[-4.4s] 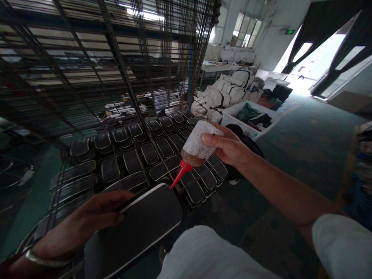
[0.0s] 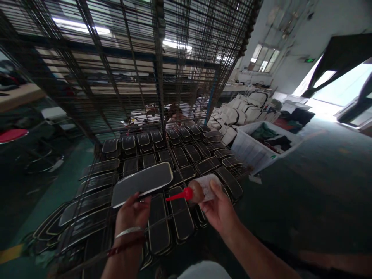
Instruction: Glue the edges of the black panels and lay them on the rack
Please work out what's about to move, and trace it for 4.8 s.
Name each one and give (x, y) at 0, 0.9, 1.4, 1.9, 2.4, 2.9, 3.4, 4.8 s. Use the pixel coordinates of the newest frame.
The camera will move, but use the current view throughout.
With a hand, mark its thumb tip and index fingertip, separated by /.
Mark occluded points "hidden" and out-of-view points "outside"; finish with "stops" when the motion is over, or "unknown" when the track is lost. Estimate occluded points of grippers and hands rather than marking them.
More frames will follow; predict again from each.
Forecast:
glue bottle with red nozzle: (202, 189) (197, 196) (220, 170) (223, 162) (223, 167) (208, 186) (199, 222) hidden
black panel with light edging: hidden (167, 202) (159, 216) (158, 224) (154, 226) (133, 239) (128, 256) outside
left hand: (145, 193)/(139, 182) (142, 201)/(147, 194) (155, 211)/(160, 184) (147, 204)/(151, 182) (152, 219)/(158, 194) (137, 229)/(144, 215) (131, 244)/(139, 227) outside
right hand: (208, 183)/(205, 182) (205, 182)/(196, 183) (230, 162)/(222, 163) (227, 159)/(224, 147) (226, 161)/(226, 156) (212, 181)/(215, 179) (203, 219)/(209, 206) unknown

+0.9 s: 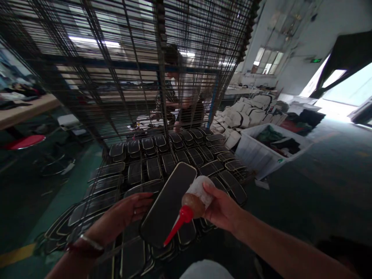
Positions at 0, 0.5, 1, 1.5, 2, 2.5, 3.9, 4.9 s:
glue bottle with red nozzle: (196, 198) (219, 173) (220, 165) (221, 170) (206, 189) (197, 223) hidden outside
black panel with light edging: (169, 204) (160, 217) (159, 225) (155, 227) (135, 238) (130, 253) outside outside
left hand: (145, 202)/(149, 195) (156, 212)/(161, 186) (149, 205)/(153, 184) (154, 220)/(160, 196) (138, 228)/(146, 215) (133, 242)/(141, 226) outside outside
right hand: (204, 184)/(196, 186) (228, 165)/(221, 166) (223, 162)/(222, 150) (223, 164)/(224, 159) (209, 184)/(214, 182) (199, 220)/(207, 208) unknown

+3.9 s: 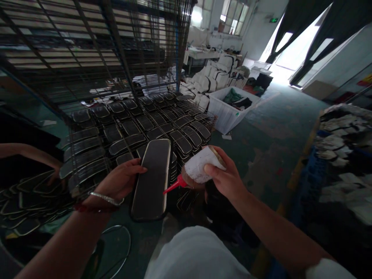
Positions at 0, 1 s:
glue bottle with red nozzle: (201, 168) (149, 150)
black panel with light edging: (152, 179) (122, 181)
left hand: (151, 171)/(155, 161) (120, 175)/(128, 163)
right hand: (203, 166)/(204, 151) (147, 147)/(158, 142)

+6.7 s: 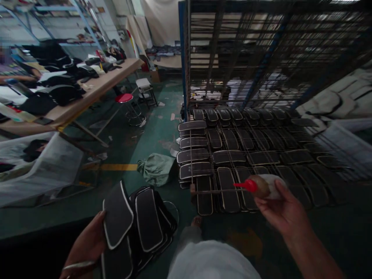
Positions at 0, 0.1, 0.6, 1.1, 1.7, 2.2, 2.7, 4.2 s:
glue bottle with red nozzle: (266, 187) (269, 180) outside outside outside outside outside (349, 169)
black panel with light edging: (117, 215) (142, 196) (283, 205) (323, 224) (302, 212) (286, 201) (280, 188) (251, 159)
left hand: (118, 209)/(117, 205) (141, 198)/(139, 187) (282, 191)/(273, 178) (314, 202)/(305, 187) (297, 190)/(291, 177) (291, 183)/(267, 166) (289, 176)/(263, 158) (242, 153)/(242, 146)
right hand: (272, 182)/(270, 181) (278, 176)/(274, 174) outside outside outside outside outside (367, 168)/(353, 157)

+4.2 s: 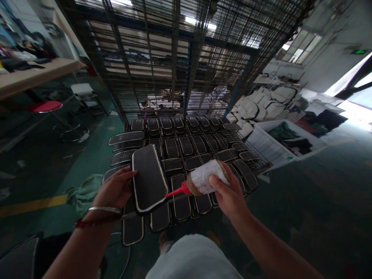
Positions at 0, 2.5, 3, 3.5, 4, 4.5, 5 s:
glue bottle with red nozzle: (205, 178) (201, 190) (240, 154) (236, 158) (234, 158) (226, 167) (217, 174)
black panel with light edging: hidden (171, 196) (164, 207) (162, 208) (167, 203) (169, 199) (169, 190)
left hand: (139, 174)/(136, 167) (170, 191)/(173, 176) (163, 202)/(167, 184) (163, 201)/(168, 184) (169, 198)/(170, 186) (172, 190)/(171, 180) (173, 182)/(174, 170)
right hand: (210, 177)/(211, 165) (210, 177)/(199, 177) (249, 150)/(242, 142) (242, 155)/(239, 146) (240, 152)/(238, 155) (233, 160)/(230, 159) (223, 170)/(223, 164)

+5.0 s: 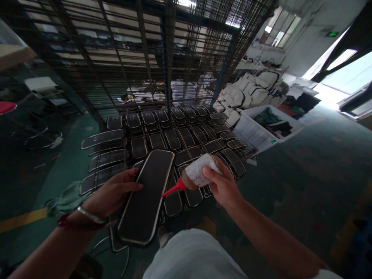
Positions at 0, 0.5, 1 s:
black panel with light edging: (147, 196) (146, 184) (143, 175)
left hand: (149, 188)/(153, 173) (148, 178)/(148, 168) (139, 174)/(137, 167)
right hand: (203, 168)/(204, 160) (196, 175)/(199, 165) (201, 172)/(203, 163)

